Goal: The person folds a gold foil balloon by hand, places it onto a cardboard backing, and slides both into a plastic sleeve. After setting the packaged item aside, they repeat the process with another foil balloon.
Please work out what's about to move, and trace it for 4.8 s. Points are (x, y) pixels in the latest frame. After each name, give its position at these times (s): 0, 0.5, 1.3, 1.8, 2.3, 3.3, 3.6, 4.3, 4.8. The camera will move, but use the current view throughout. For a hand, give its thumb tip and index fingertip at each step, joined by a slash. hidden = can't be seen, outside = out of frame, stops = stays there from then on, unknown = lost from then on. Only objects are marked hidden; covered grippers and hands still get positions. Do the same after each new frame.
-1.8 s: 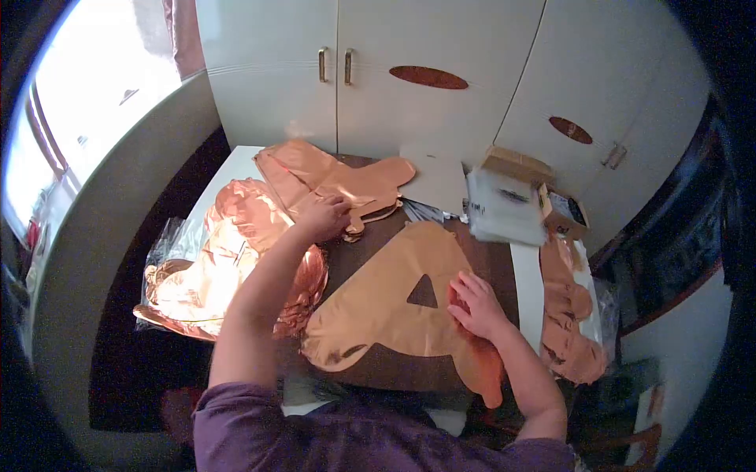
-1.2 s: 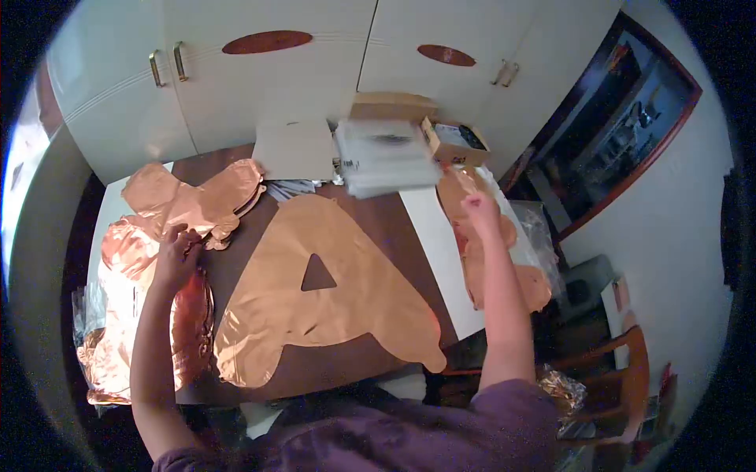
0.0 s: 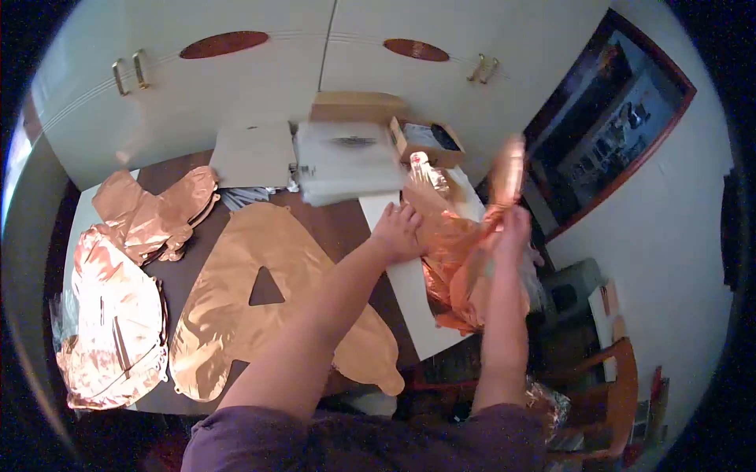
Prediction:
rose gold foil shaped balloon: (484, 242) (632, 330) (263, 317) (247, 306) stops
rose gold foil shaped balloon: (154, 210) (154, 210) (154, 210) (154, 210) (154, 210) (139, 209) (136, 208) (109, 162) (206, 238)
left hand: (427, 253)/(417, 216) (432, 261)/(421, 219) (229, 371)/(215, 335) (201, 342)/(191, 317) (182, 244)/(181, 241) (160, 221)/(165, 218) (157, 228)/(160, 222) (83, 160)/(85, 153) (206, 355)/(207, 345)
right hand: (507, 209)/(505, 210) (667, 310)/(660, 306) (244, 250)/(251, 240) (271, 202)/(273, 188) (260, 159)/(266, 155) (170, 225)/(173, 216) (161, 220)/(162, 206) (115, 181)/(128, 118) (196, 170)/(205, 159)

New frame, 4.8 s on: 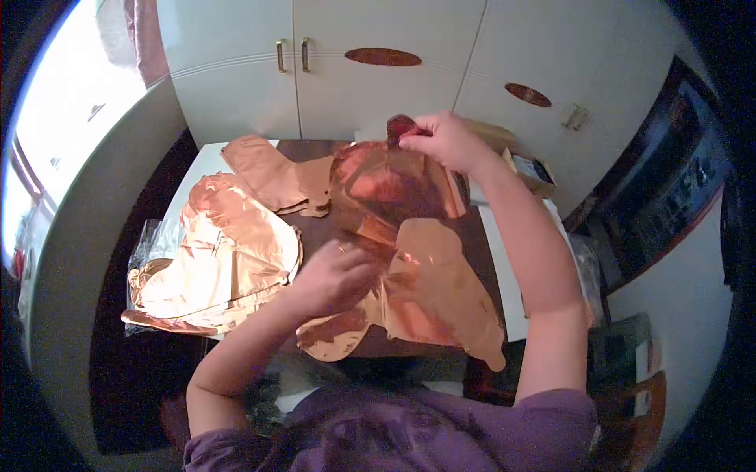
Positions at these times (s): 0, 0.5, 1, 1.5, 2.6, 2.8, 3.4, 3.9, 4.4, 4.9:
rose gold foil shaped balloon: (390, 195) (421, 264) (421, 266) (416, 275) (420, 277) (419, 280) (416, 279) (416, 280) (416, 288) (416, 287)
left hand: (367, 283)/(377, 272) (382, 316)/(389, 285) (379, 317)/(378, 287) (367, 299)/(363, 263) (383, 291)/(384, 264) (381, 298)/(384, 269) (382, 322)/(382, 272) (381, 320)/(380, 271) (393, 318)/(395, 270) (389, 325)/(395, 282)
right hand: (406, 143)/(407, 138) (480, 264)/(477, 250) (450, 336)/(445, 325) (439, 350)/(434, 340) (439, 355)/(434, 344) (436, 357)/(432, 346) (405, 371)/(406, 338) (380, 378)/(377, 345) (452, 368)/(443, 376) (440, 355)/(433, 360)

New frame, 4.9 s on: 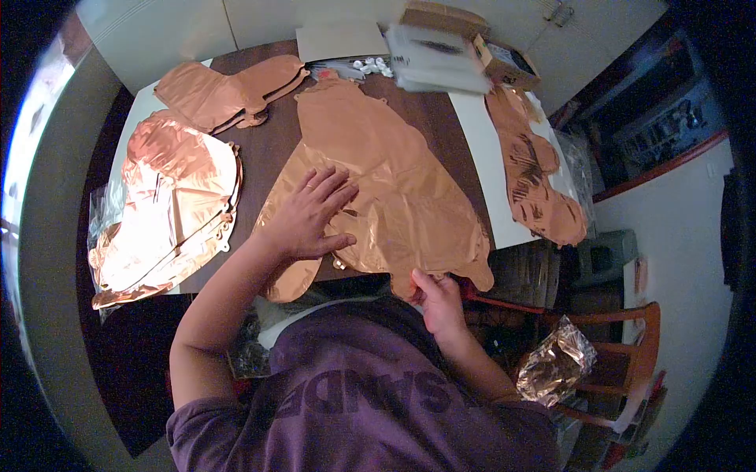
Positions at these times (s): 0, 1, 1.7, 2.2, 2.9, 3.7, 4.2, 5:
rose gold foil shaped balloon: (380, 189) (382, 184) (382, 177) (381, 174) (370, 161) stops
left hand: (351, 239)/(352, 185) (372, 222)/(376, 192) (380, 232)/(389, 194) (377, 232)/(391, 193) (368, 236)/(394, 187) (366, 237)/(391, 188) (391, 219)/(407, 187) (387, 229)/(403, 189)
right hand: (417, 269)/(411, 275) (444, 261)/(438, 265) (454, 234)/(465, 228) (455, 234)/(461, 234) (380, 277)/(379, 266) (403, 237)/(404, 200) (402, 236)/(404, 201) (414, 282)/(415, 235)

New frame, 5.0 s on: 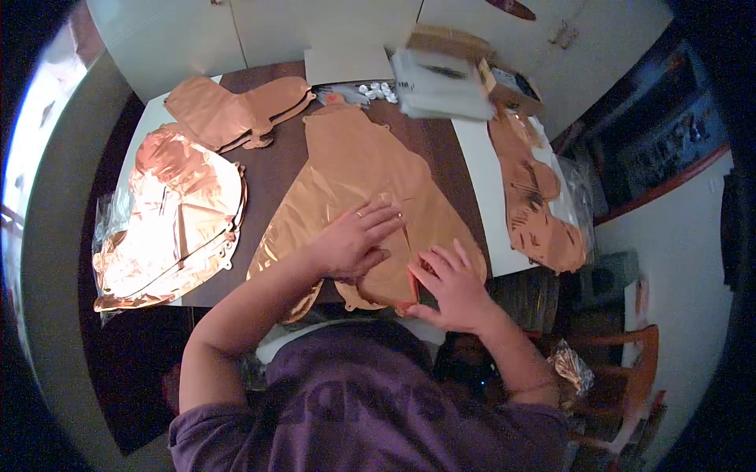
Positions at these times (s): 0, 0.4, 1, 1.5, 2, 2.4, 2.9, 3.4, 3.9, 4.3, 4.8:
gold foil letter A balloon: (289, 224) (289, 224) (289, 224) (289, 224) (289, 224) (289, 224) (289, 224) (289, 224) (425, 236) (424, 236) (367, 246)
rose gold foil shaped balloon: (369, 189) (371, 185) (365, 186) (363, 185) (359, 185) (358, 194) (355, 200) (368, 188) (368, 187) (369, 185) (352, 158)
left hand: (386, 256)/(402, 217) (369, 258)/(358, 206) (371, 258)/(359, 208) (372, 259)/(359, 207) (355, 246)/(345, 200) (320, 260)/(312, 218) (337, 233)/(325, 192) (367, 260)/(369, 199) (368, 258)/(366, 197) (368, 257)/(364, 197) (355, 258)/(364, 191)
right hand: (411, 308)/(413, 263) (417, 175)/(431, 162) (412, 178)/(425, 171) (400, 187)/(396, 160) (395, 195)/(389, 164) (397, 197)/(394, 167) (394, 201)/(389, 170) (396, 199)/(391, 170) (458, 265)/(474, 256) (455, 248)/(470, 247) (403, 217)/(404, 191)

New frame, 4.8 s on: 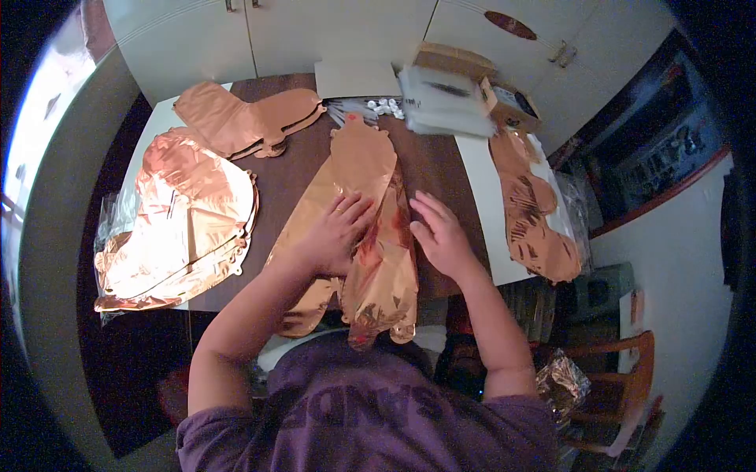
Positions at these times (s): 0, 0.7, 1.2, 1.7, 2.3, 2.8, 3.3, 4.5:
gold foil letter A balloon: (380, 254) (370, 257) (368, 256) (373, 245) (370, 246) (369, 244) (362, 238) (346, 250)
rose gold foil shaped balloon: (364, 171) (364, 169) (361, 157) (356, 152) (354, 147) (356, 150) (350, 142) (353, 160)
left hand: (364, 267)/(374, 203) (362, 242)/(371, 208) (375, 225)/(382, 193) (388, 201)/(391, 178) (385, 195)/(384, 171) (396, 199)/(393, 171) (395, 193)/(390, 155) (371, 305)/(372, 291)
right hand: (411, 229)/(412, 204) (389, 241)/(399, 201) (380, 261)/(391, 217) (391, 250)/(398, 208) (382, 254)/(391, 214) (381, 266)/(394, 222) (383, 275)/(396, 227) (386, 227)/(379, 194)

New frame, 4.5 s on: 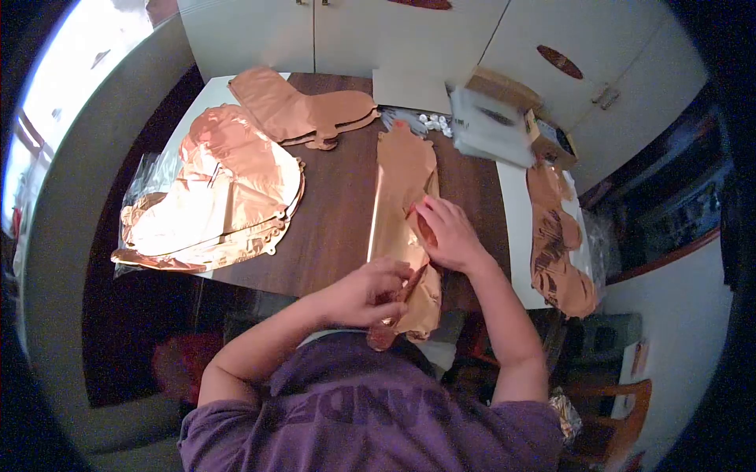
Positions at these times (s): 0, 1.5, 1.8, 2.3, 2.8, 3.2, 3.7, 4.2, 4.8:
gold foil letter A balloon: (396, 242) (411, 223) (413, 225) (414, 229) (417, 237) (419, 242) (410, 234) (418, 245) (407, 242)
rose gold foil shaped balloon: (405, 165) (409, 154) (411, 155) (412, 157) (417, 161) (418, 165) (420, 159) (422, 167) (408, 164)
left hand: (400, 305)/(402, 292) (421, 257)/(402, 210) (422, 257)/(403, 210) (421, 256)/(403, 210) (417, 257)/(406, 210) (414, 251)/(404, 210) (412, 203)/(401, 168) (413, 244)/(406, 195) (405, 264)/(392, 212)
right hand: (423, 236)/(422, 203) (390, 146)/(426, 130) (390, 146)/(427, 128) (424, 180)/(432, 166) (387, 303)/(398, 291) (376, 297)/(381, 279) (367, 309)/(375, 271) (438, 259)/(449, 229) (419, 265)/(432, 225)

